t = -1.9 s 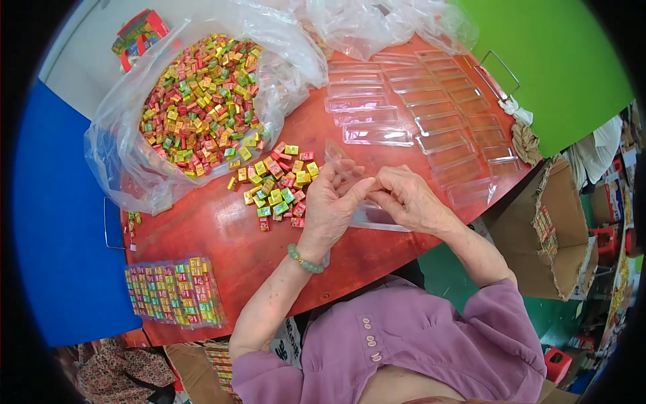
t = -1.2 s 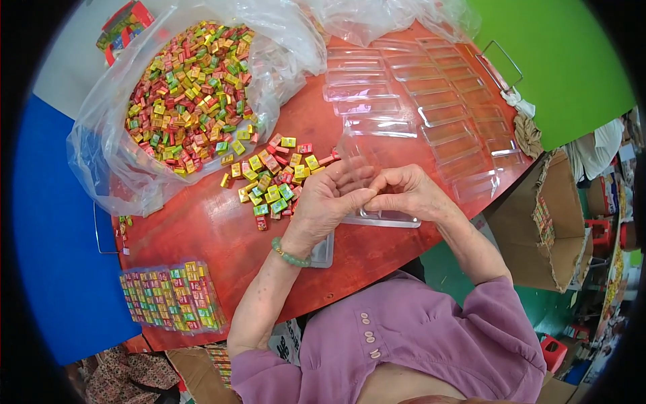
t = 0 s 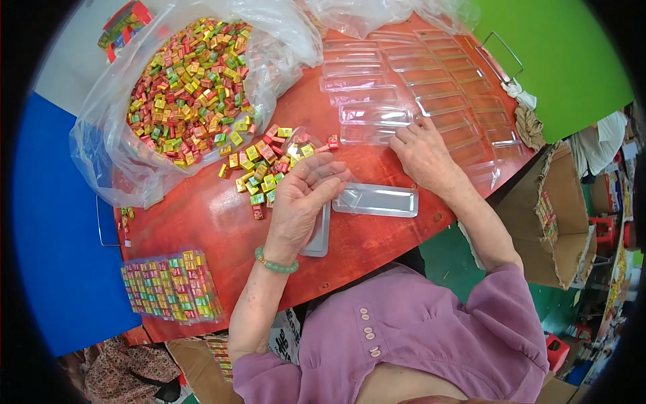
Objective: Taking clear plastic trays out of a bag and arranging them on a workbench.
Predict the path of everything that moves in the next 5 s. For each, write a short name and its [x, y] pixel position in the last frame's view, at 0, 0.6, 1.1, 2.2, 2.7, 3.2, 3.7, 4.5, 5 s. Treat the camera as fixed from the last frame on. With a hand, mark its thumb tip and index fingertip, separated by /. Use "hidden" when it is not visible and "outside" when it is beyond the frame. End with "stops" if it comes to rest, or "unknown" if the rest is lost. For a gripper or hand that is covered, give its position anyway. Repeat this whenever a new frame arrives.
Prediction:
stack of clear plastic trays: [376, 200] [376, 200] [381, 198] [342, 249] [340, 250] [341, 252] [353, 266] [369, 261] [371, 257]
clear plastic tray: [315, 158] [370, 173] [381, 156] [390, 151] stops
clear plastic tray: hidden hidden hidden hidden hidden hidden [398, 207] [394, 171] [394, 168]
left hand: [339, 181]/[332, 154] [375, 188]/[362, 164] [373, 216]/[379, 182] [361, 264]/[331, 216] [358, 269]/[341, 223] [356, 272]/[341, 226] [364, 280]/[352, 235] [371, 272]/[369, 239] [380, 274]/[370, 235]
right hand: [402, 148]/[398, 146] [397, 185]/[397, 178] [414, 167]/[413, 165] [372, 254]/[365, 245] [366, 277]/[366, 272] [361, 271]/[364, 268] [413, 228]/[412, 231] [411, 200]/[412, 186] [393, 283]/[394, 277]

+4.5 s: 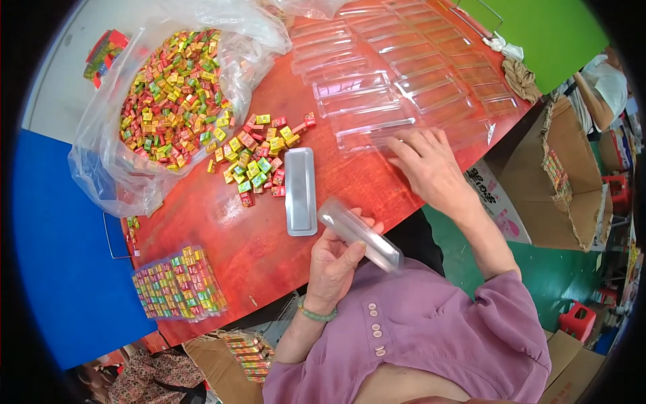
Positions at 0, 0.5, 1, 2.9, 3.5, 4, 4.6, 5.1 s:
stack of clear plastic trays: [360, 235] [362, 230] [354, 236] [270, 261] [285, 247] [297, 242] [252, 277] [241, 265]
stack of clear plastic trays: [300, 192] [300, 192] [300, 192] [300, 192] [307, 195] [314, 196] [283, 240] [259, 256]
left hand: [362, 246]/[360, 212] [373, 247]/[359, 207] [361, 248]/[349, 213] [286, 270]/[259, 236] [288, 245]/[285, 217] [313, 239]/[307, 218] [275, 285]/[250, 252] [252, 277]/[237, 242]
right hand: [398, 165]/[396, 150] [389, 256]/[390, 250] [413, 187]/[409, 178] [427, 197]/[419, 183] [326, 235]/[324, 210] [337, 228]/[330, 194] [303, 239]/[298, 223] [280, 259]/[265, 227]

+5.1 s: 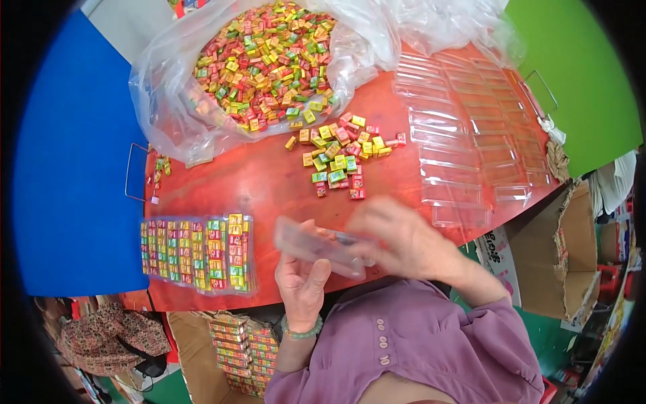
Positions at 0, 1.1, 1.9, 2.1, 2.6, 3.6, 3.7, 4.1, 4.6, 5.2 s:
stack of clear plastic trays: [319, 247] [316, 244] [305, 242] [308, 233] [336, 230] [357, 205] [361, 204] [366, 207] [360, 206] [357, 217]
small pile of colorful wrapped candies: [341, 153] [309, 166] [290, 169] stops
left hand: [327, 262]/[308, 224] [320, 260]/[305, 220] [307, 255]/[288, 217] [312, 243]/[294, 209] [356, 250]/[335, 208] [364, 213]/[348, 183] [366, 213]/[349, 182] [372, 216]/[358, 185] [362, 213]/[349, 185] [369, 229]/[349, 194]
right hand: [355, 252]/[352, 218] [320, 129]/[346, 103] [288, 163]/[307, 129] [315, 172]/[321, 159] [370, 261]/[371, 258] [391, 130]/[391, 128] [392, 128]/[391, 125] [397, 129]/[396, 126] [399, 151]/[400, 146] [402, 217]/[404, 216]

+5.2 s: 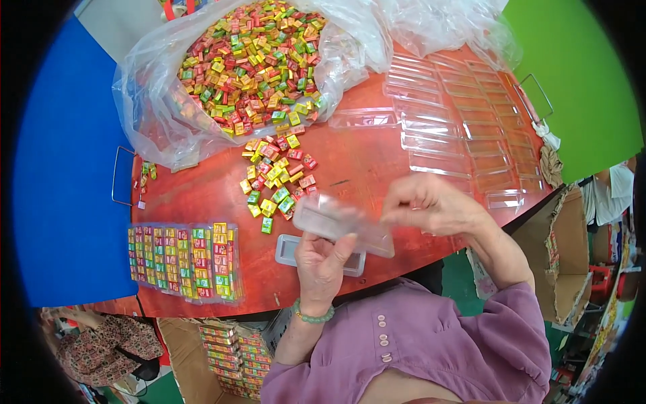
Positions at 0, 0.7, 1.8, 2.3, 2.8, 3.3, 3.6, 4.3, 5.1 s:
stack of clear plastic trays: [342, 228] [341, 227] [344, 238] [344, 239] [354, 242] [350, 248] [342, 249] [357, 259] [337, 260]
clear plastic tray: [348, 211] [360, 141] stops
clear plastic tray: hidden hidden [352, 177] [365, 160] stops
clear plastic tray: hidden hidden hidden hidden hidden [366, 201] [364, 185] [370, 185] [370, 185]
left hand: [355, 241]/[335, 204] [346, 238]/[332, 204] [357, 251]/[335, 216] [353, 251]/[335, 215] [375, 262]/[351, 219] [365, 263]/[343, 225] [354, 263]/[335, 226] [373, 280]/[358, 235] [344, 269]/[328, 236]
right hand: [389, 230]/[391, 229] [388, 167]/[390, 159] [392, 199]/[391, 195] [383, 206]/[386, 192] [387, 274]/[385, 256] [405, 219]/[404, 214] [396, 204]/[391, 197] [389, 286]/[389, 284] [393, 226]/[395, 216]

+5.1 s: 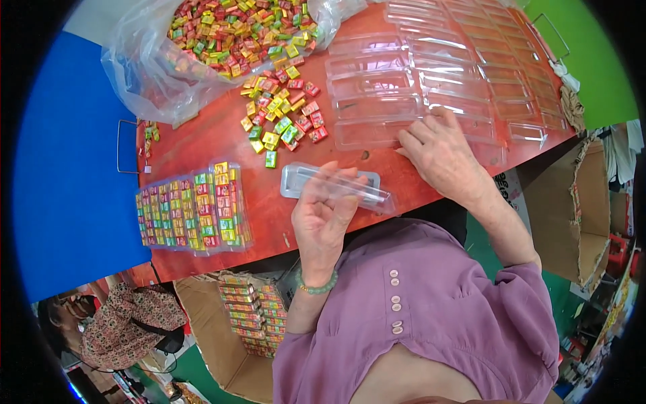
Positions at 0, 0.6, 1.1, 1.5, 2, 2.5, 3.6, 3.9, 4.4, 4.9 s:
stack of clear plastic trays: [346, 189] [368, 196] [379, 218] hidden hidden hidden hidden hidden hidden hidden
stack of clear plastic trays: [329, 184] [329, 184] [329, 184] [329, 184] [329, 188] [317, 202] [322, 213] [310, 217] [301, 215] [331, 205]
clear plastic tray: hidden hidden hidden [389, 176] [382, 171] [377, 164] stops
clear plastic tray: hidden hidden hidden [378, 216] [364, 203] [341, 210] [413, 206] [387, 200] [381, 191] [378, 194]
left hand: [354, 199]/[335, 164] [392, 225]/[372, 172] [400, 250]/[387, 185] [379, 221]/[374, 187] [349, 207]/[345, 207] [330, 216]/[328, 212] [310, 233]/[313, 190] [308, 240]/[295, 200] [310, 234]/[285, 205] [342, 228]/[322, 191]
right hand: [407, 152]/[408, 141] [407, 232]/[400, 226] [412, 248]/[405, 244] [422, 214]/[421, 211] [424, 186]/[415, 172] [419, 188]/[406, 171] [444, 204]/[443, 196] [424, 199]/[424, 189] [406, 201]/[411, 176] [394, 218]/[397, 190]

